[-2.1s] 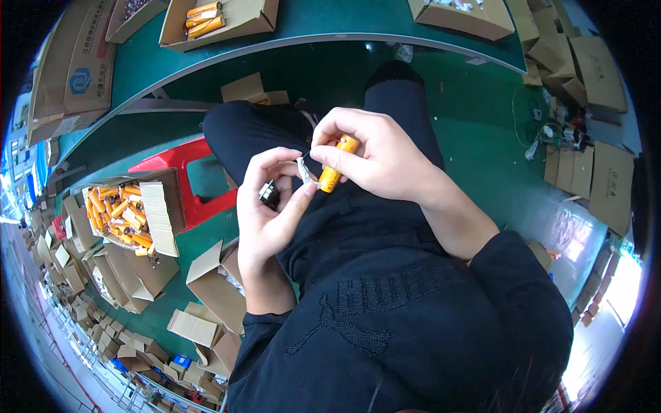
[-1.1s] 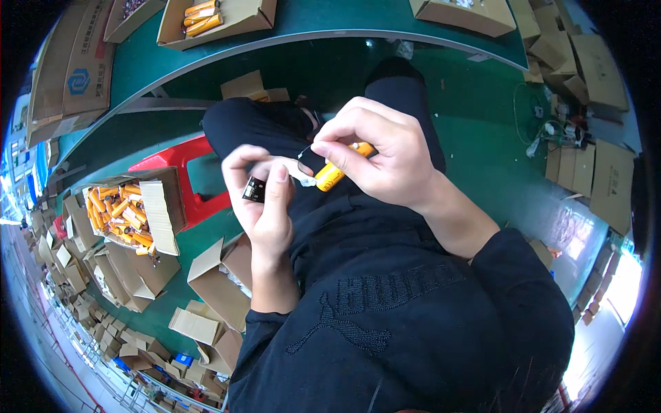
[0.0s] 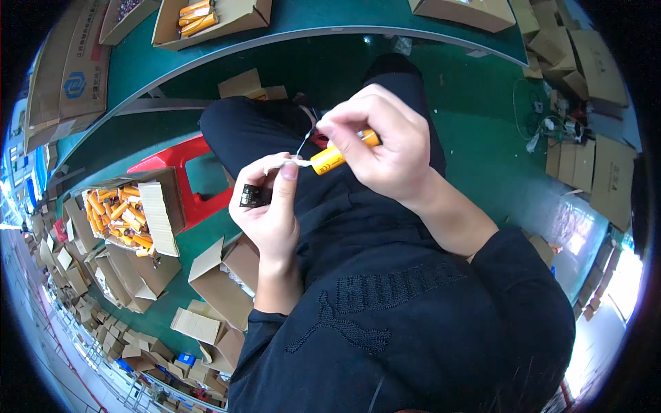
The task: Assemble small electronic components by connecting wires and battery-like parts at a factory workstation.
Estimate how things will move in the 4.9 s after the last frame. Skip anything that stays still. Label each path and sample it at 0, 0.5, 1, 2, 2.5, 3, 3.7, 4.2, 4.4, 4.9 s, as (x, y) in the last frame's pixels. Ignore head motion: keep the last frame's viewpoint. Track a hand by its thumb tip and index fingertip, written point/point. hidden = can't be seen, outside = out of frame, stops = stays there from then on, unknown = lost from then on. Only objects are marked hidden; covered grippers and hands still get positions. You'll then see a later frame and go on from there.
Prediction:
orange cylindrical battery with wires: (344, 152) (365, 128) (355, 130) (340, 103) (325, 105) (323, 104) (409, 104) (404, 127) (401, 138) (391, 138)
small black circuit board: (253, 196) (206, 204) (181, 231) outside outside outside (327, 99) (331, 116) (321, 114) (335, 122)
crumpled white tape scrap: (297, 161) (229, 173) (178, 193) hidden hidden hidden hidden hidden hidden hidden
left hand: (290, 168)/(279, 157) (228, 183)/(216, 160) (192, 206)/(176, 189) outside outside outside (362, 107)/(358, 97) (370, 130)/(365, 118) (364, 130)/(359, 117) (365, 133)/(366, 125)
right hand: (330, 128)/(335, 124) (351, 100)/(357, 93) (346, 103)/(348, 98) (339, 88)/(337, 92) (330, 88)/(330, 92) (328, 88)/(328, 91) (395, 85)/(397, 82) (386, 119)/(389, 90) (375, 155)/(392, 67) (367, 193)/(392, 49)

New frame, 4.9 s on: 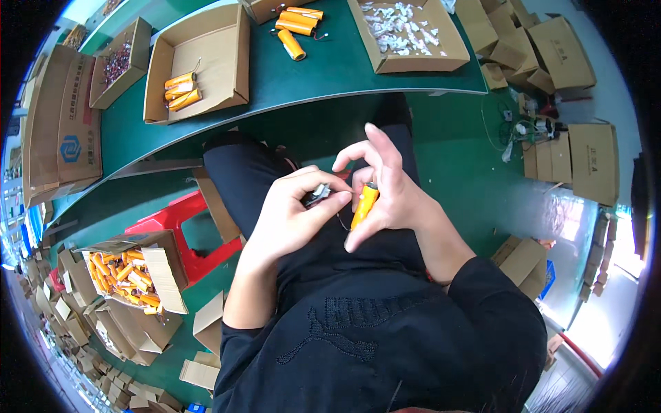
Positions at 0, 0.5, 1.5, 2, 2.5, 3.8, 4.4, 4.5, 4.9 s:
orange cylindrical battery with wires: (365, 206) (363, 177) (360, 202) (350, 209) (348, 210) (347, 207) (342, 206) (341, 198) (347, 200)
small black circuit board: (318, 194) (305, 179) (303, 200) (312, 211) (310, 212) (311, 212) (311, 216) (308, 209) (311, 216)
left hand: (343, 202)/(344, 193) (324, 187)/(334, 190) (288, 176)/(304, 144) (301, 187)/(300, 150) (299, 188)/(296, 152) (302, 193)/(316, 165) (306, 199)/(320, 174) (308, 196)/(318, 167) (313, 191)/(317, 156)
right hand: (351, 251)/(358, 131) (342, 199)/(340, 182) (339, 200)/(336, 206) (326, 207)/(324, 214) (326, 206)/(323, 212) (325, 207)/(325, 214) (321, 214)/(321, 214) (317, 213)/(316, 206) (321, 222)/(324, 198)

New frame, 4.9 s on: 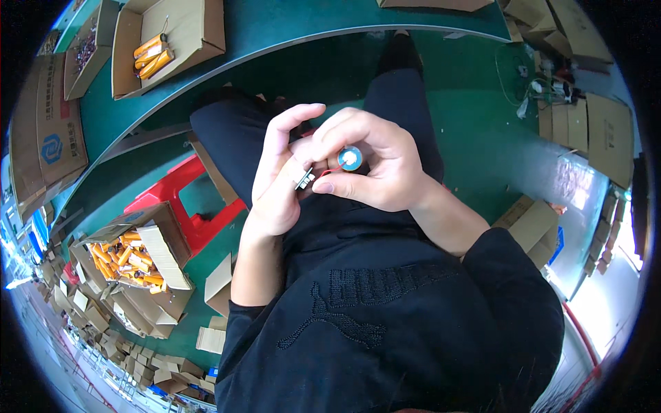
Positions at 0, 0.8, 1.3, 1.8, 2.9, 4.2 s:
orange cylindrical battery with wires: (349, 159) (360, 171) (344, 153) (347, 150) (284, 146) hidden
small black circuit board: (306, 179) (311, 191) (298, 173) (296, 159) hidden hidden
left hand: (307, 148)/(310, 105) (325, 165)/(332, 116) (299, 145)/(301, 106) (283, 140)/(279, 105) (231, 128)/(246, 108) (168, 246)/(170, 228)
right hand: (318, 188)/(318, 158) (323, 200)/(337, 165) (316, 174)/(318, 144) (321, 164)/(317, 157) (271, 155)/(272, 159) (245, 157)/(242, 152)

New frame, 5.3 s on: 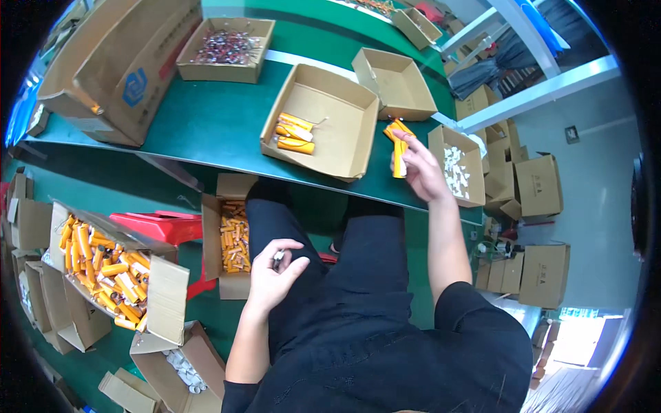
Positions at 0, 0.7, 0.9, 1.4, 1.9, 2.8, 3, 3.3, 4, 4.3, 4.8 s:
orange cylindrical battery with wires: (400, 159) (391, 248) (388, 252) (378, 252) (375, 249) (373, 242) (369, 242) (375, 241) (377, 247) stops
small black circuit board: (279, 257) (362, 256) (365, 259) (360, 265) (354, 259) (353, 257) (341, 267) (334, 268) (337, 263) (331, 269) (335, 262)
crumpled white tape scrap: hidden (379, 250) (379, 252) (371, 252) (368, 248) (366, 244) (366, 246) (367, 249) (369, 254) (368, 254) (364, 251)
left hand: (301, 261)/(298, 248) (384, 256)/(386, 243) (378, 257)/(381, 247) (366, 258)/(367, 253) (364, 259)/(363, 251) (360, 249)/(356, 244) (361, 248)/(352, 252) (362, 254)/(344, 257) (366, 260)/(347, 258) (365, 260)/(343, 260) (359, 254)/(353, 232)
right hand: (396, 158)/(392, 143) (389, 261)/(399, 238) (384, 265)/(394, 246) (377, 264)/(383, 247) (372, 261)/(379, 244) (368, 255)/(375, 238) (365, 254)/(372, 234) (371, 255)/(377, 233) (374, 261)/(377, 239) (374, 258)/(379, 233) (373, 260)/(382, 236)

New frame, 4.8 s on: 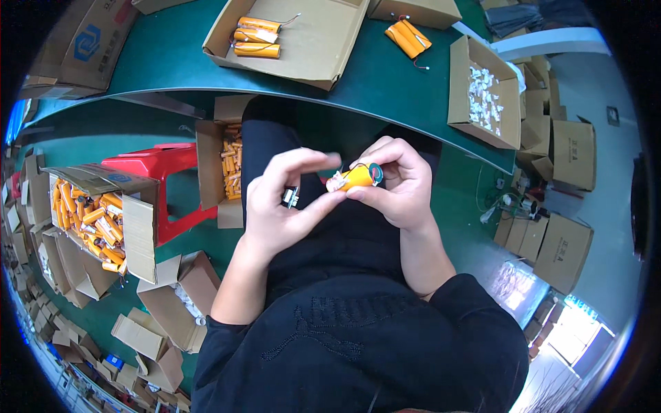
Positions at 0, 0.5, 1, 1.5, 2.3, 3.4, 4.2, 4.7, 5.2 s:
orange cylindrical battery with wires: (358, 178) (343, 178) (338, 174) (355, 196) (354, 187) (353, 185) (344, 188) (343, 177) (355, 179)
small black circuit board: (291, 196) (264, 208) (257, 206) (267, 233) (267, 204) (269, 201) (285, 219) (293, 197) (279, 202)
crumpled white tape scrap: (336, 183) (320, 182) (317, 176) (339, 214) (330, 188) (318, 185) (322, 185) (318, 175) (323, 181)
left hand: (330, 187)/(317, 155) (319, 194)/(310, 182) (310, 183)/(283, 187) (326, 221)/(279, 218) (326, 198)/(294, 168) (320, 201)/(294, 166) (309, 197)/(300, 185) (308, 189)/(295, 168) (314, 204)/(291, 167)
right hand: (348, 197)/(363, 165) (334, 199)/(348, 168) (330, 195)/(347, 164) (348, 218)/(364, 177) (348, 210)/(370, 172) (345, 206)/(367, 169) (341, 203)/(352, 176) (343, 188)/(351, 167) (352, 194)/(363, 171)

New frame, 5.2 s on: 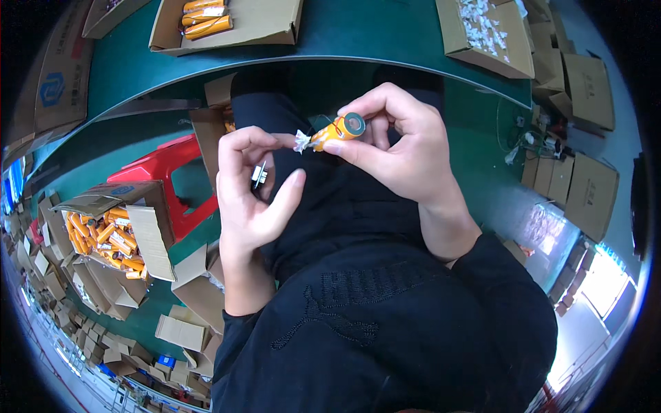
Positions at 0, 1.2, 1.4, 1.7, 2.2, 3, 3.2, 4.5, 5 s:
orange cylindrical battery with wires: (338, 132) (317, 160) (315, 159) (316, 162) (338, 136) (366, 89) (345, 106) (359, 85) (348, 78)
small black circuit board: (259, 176) (236, 200) (238, 197) (241, 210) (259, 192) (279, 145) (353, 33) outside (467, 1)
crumpled white tape scrap: (302, 141) (276, 166) (276, 168) (278, 173) (296, 151) (332, 117) (424, 46) hidden hidden
left hand: (301, 169)/(263, 134) (285, 160)/(231, 159) (289, 155)/(229, 166) (287, 159)/(229, 180) (305, 167)/(281, 142) (332, 125)/(329, 108) (409, 55)/(412, 42) (473, 7)/outside (471, 11)/(471, 4)
right hand: (340, 150)/(345, 120) (317, 172)/(339, 165) (312, 172)/(338, 167) (315, 175)/(340, 169) (331, 157)/(360, 150) (361, 103)/(375, 84) (343, 116)/(352, 104) (352, 83)/(357, 71) (343, 81)/(348, 74)

